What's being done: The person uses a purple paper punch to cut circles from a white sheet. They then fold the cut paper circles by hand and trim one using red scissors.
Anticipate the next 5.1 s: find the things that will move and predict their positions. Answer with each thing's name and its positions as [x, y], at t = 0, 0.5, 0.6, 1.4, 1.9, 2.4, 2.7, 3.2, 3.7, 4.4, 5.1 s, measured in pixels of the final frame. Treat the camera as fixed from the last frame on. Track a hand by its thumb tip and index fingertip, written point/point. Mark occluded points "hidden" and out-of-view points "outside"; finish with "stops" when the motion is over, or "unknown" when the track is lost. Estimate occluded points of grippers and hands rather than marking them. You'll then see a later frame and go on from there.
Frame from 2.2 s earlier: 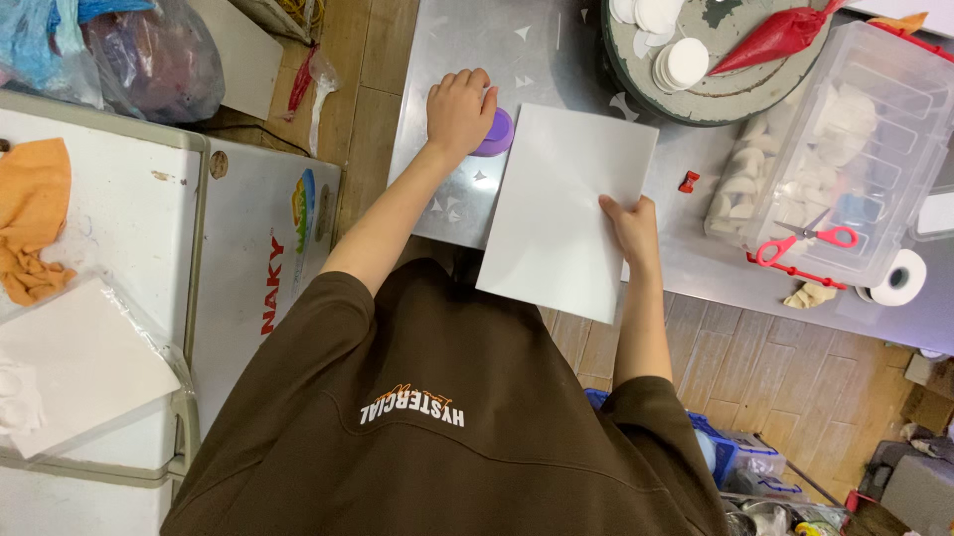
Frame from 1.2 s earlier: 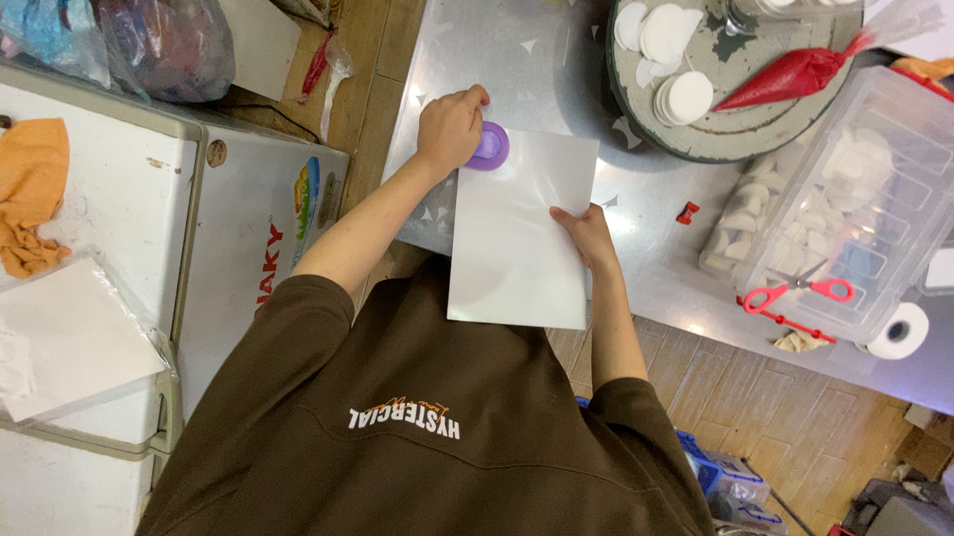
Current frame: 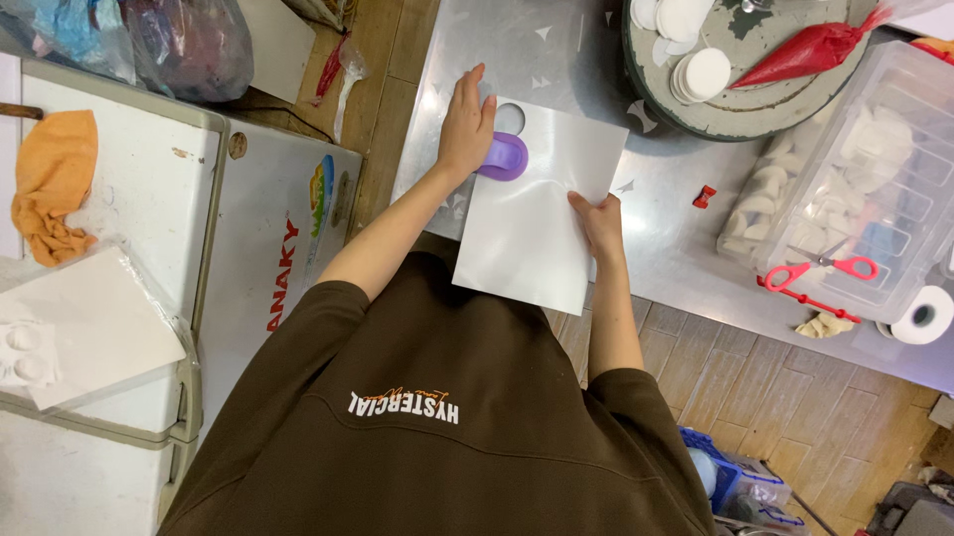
white paper sheet: [538, 205] [539, 204] [539, 205] [541, 205] [542, 213] [549, 184] [549, 183] [549, 190] [554, 176] stops
purple paper punch: [499, 156] [502, 157] [503, 158] [503, 153] [504, 164] [501, 168] [501, 170] [498, 175] [498, 182] stops
left hand: [491, 95]/[480, 64] [491, 105]/[480, 72] [490, 106]/[479, 73] [479, 107]/[487, 75] [485, 121]/[486, 77] [488, 123]/[483, 79] [486, 124]/[483, 82] [470, 137]/[490, 90] [482, 140]/[482, 95] [476, 141]/[478, 99] [470, 149]/[484, 106]
right hand: [571, 195]/[572, 196] [572, 193]/[572, 192] [573, 193]/[573, 193] [575, 190]/[574, 192] [576, 201]/[578, 199] [581, 175]/[582, 173] [581, 175]/[580, 174] [582, 182]/[587, 177] [588, 168]/[587, 167] [586, 159]/[586, 158] [587, 165]/[588, 166]

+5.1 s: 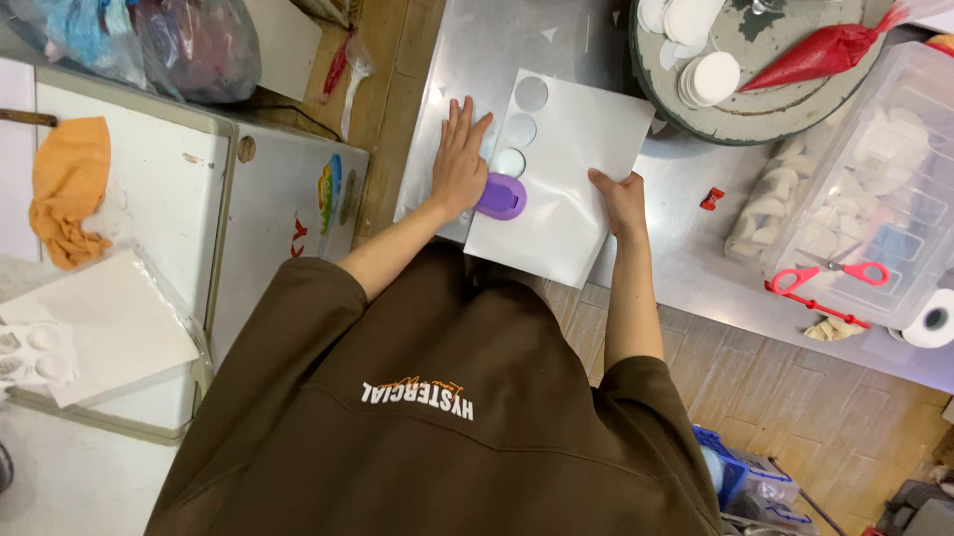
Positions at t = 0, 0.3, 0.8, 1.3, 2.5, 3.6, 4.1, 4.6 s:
white paper sheet: [558, 179] [564, 165] [569, 151] [569, 148] [571, 146] [742, 254] [769, 260] [780, 268]
purple paper punch: [498, 195] [499, 197] [498, 198] [498, 197] [499, 193] [528, 225] stops
left hand: [473, 158]/[487, 115] [485, 158]/[484, 115] [482, 158]/[485, 118] [481, 158]/[486, 119] [475, 157]/[496, 133] [536, 158]/[539, 143] [590, 195]/[590, 153] [654, 238]/[651, 225]
right hand: [593, 174]/[594, 174] [599, 158]/[599, 157] [604, 140]/[604, 137] [603, 138]/[603, 135] [605, 141]/[602, 141] [738, 304]/[748, 293] [790, 319]/[795, 293] [781, 323]/[781, 305]

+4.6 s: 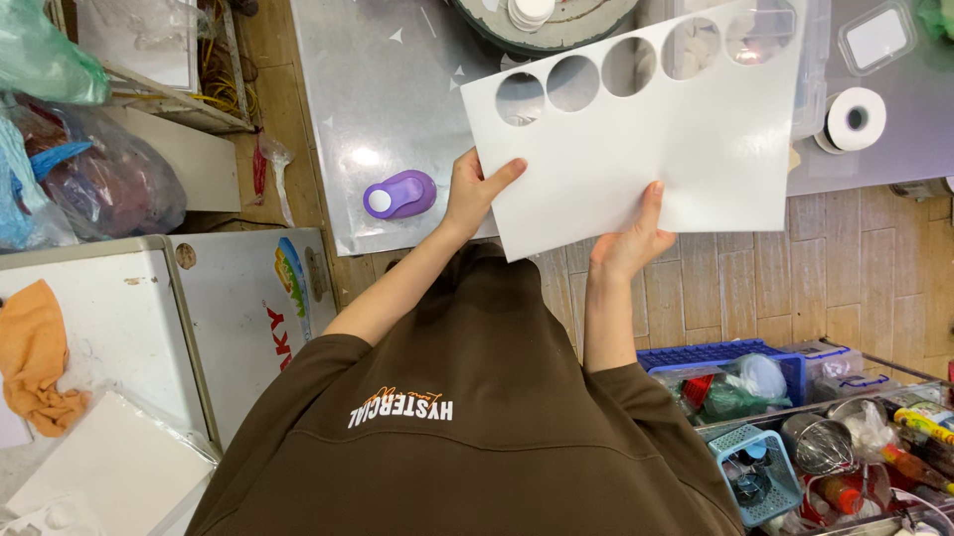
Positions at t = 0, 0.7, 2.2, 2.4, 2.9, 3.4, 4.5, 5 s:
white paper sheet: [634, 137] [613, 199] [509, 201] [494, 204] [511, 191] [480, 193] [503, 186] [503, 186]
left hand: [518, 162]/[518, 155] [462, 169]/[475, 153] [379, 153]/[376, 141] [382, 156]/[380, 141] [382, 145]/[382, 142] [371, 132]/[383, 135] [379, 140]/[381, 155] [385, 149]/[381, 153]
right hand: [660, 183]/[660, 171] [542, 247]/[530, 254] [527, 252]/[529, 248] [525, 249]/[523, 244] [489, 243]/[491, 244] [513, 236]/[500, 249] [485, 240]/[482, 248] [486, 238]/[484, 245]

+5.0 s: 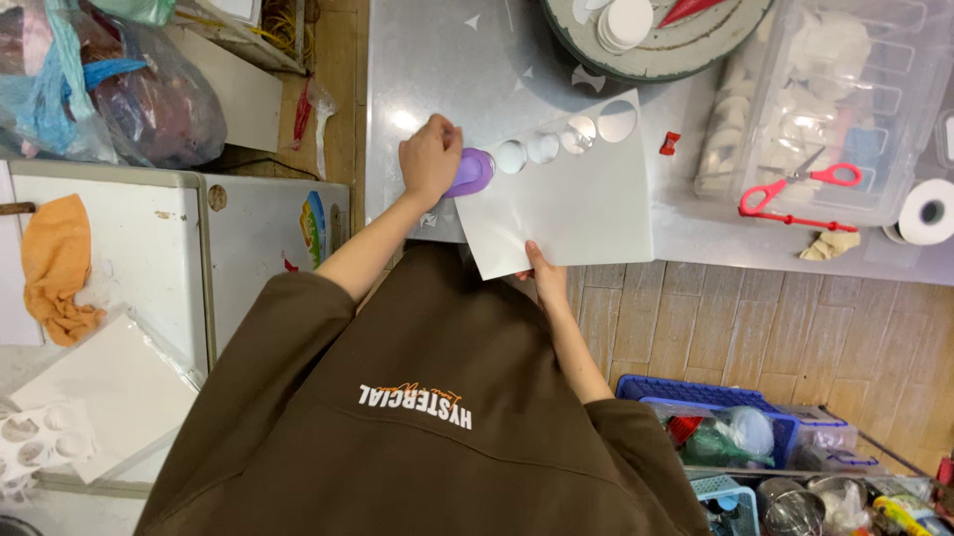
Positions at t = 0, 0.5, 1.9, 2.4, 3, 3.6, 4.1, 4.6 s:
white paper sheet: [560, 194] [547, 170] [553, 176] [557, 174] [543, 148] [543, 149] [539, 153] [544, 122]
left hand: [455, 132]/[449, 134] [454, 120]/[444, 96] [448, 119]/[438, 98] [447, 125]/[434, 100] [454, 116]/[440, 99] [454, 120]/[442, 105] [449, 131]/[440, 108] [464, 125]/[449, 99]
right hand: [531, 242]/[526, 248] [524, 215]/[519, 220] [521, 217]/[514, 227] [526, 218]/[521, 224] [521, 191]/[516, 199] [521, 191]/[514, 199] [521, 198]/[524, 197] [520, 165]/[527, 163]

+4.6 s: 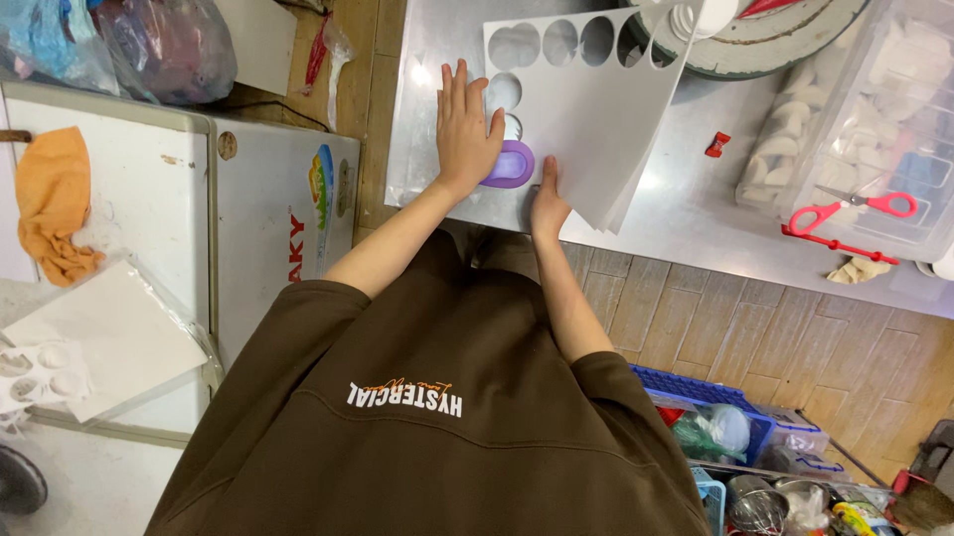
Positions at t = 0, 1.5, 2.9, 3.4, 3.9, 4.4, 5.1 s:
white paper sheet: [581, 116] [782, 201] [613, 173] [945, 220] [902, 154] [905, 127] [905, 127]
purple paper punch: [507, 164] [503, 181] [503, 181] [503, 181] [521, 187] [501, 152] [483, 137]
left hand: [498, 112]/[485, 82] [502, 106]/[499, 84] [552, 177]/[555, 172] [580, 212]/[586, 213] [510, 206]/[513, 170] [510, 148]/[492, 119] [488, 119]/[467, 105]
right hand: [550, 160]/[557, 157] [660, 196]/[663, 179] [629, 283]/[640, 262] [925, 281]/[953, 267] [897, 228]/outside [906, 272]/outside [663, 236]/[677, 224]

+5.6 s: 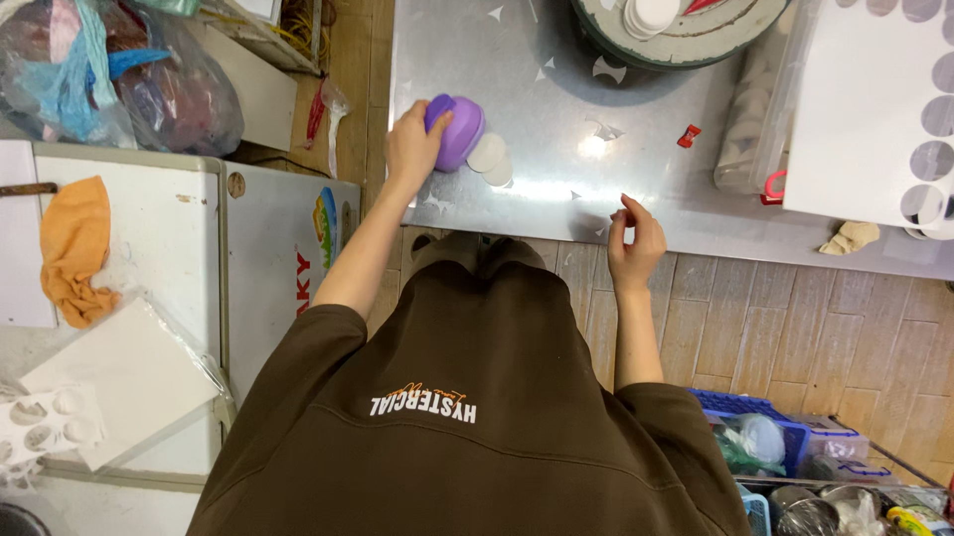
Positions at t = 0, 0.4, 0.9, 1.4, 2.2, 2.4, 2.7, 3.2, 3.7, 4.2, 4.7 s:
purple paper punch: [455, 131] [454, 94] [444, 99] stops
white paper circles: [486, 152] [486, 152] [477, 154] [479, 152] [477, 152] [478, 152] [485, 152] [512, 142] [546, 183] [553, 203] [554, 190]
left hand: [450, 113]/[433, 107] [456, 101]/[435, 66] [475, 168]/[466, 150] [471, 168]/[468, 148] [484, 162]/[471, 133] [481, 165]/[473, 132] [482, 168]/[468, 126] [500, 150]/[499, 120] [529, 188]/[535, 150] [532, 212]/[546, 178] [539, 188]/[546, 167]
right hand: [621, 211]/[624, 198] [517, 170]/[518, 157] [483, 163]/[495, 142] [478, 162]/[488, 139] [480, 162]/[494, 148] [483, 164]/[498, 151] [488, 158]/[502, 153] [522, 147]/[531, 149] [573, 191]/[574, 165] [579, 209]/[582, 184] [582, 194]/[592, 173]

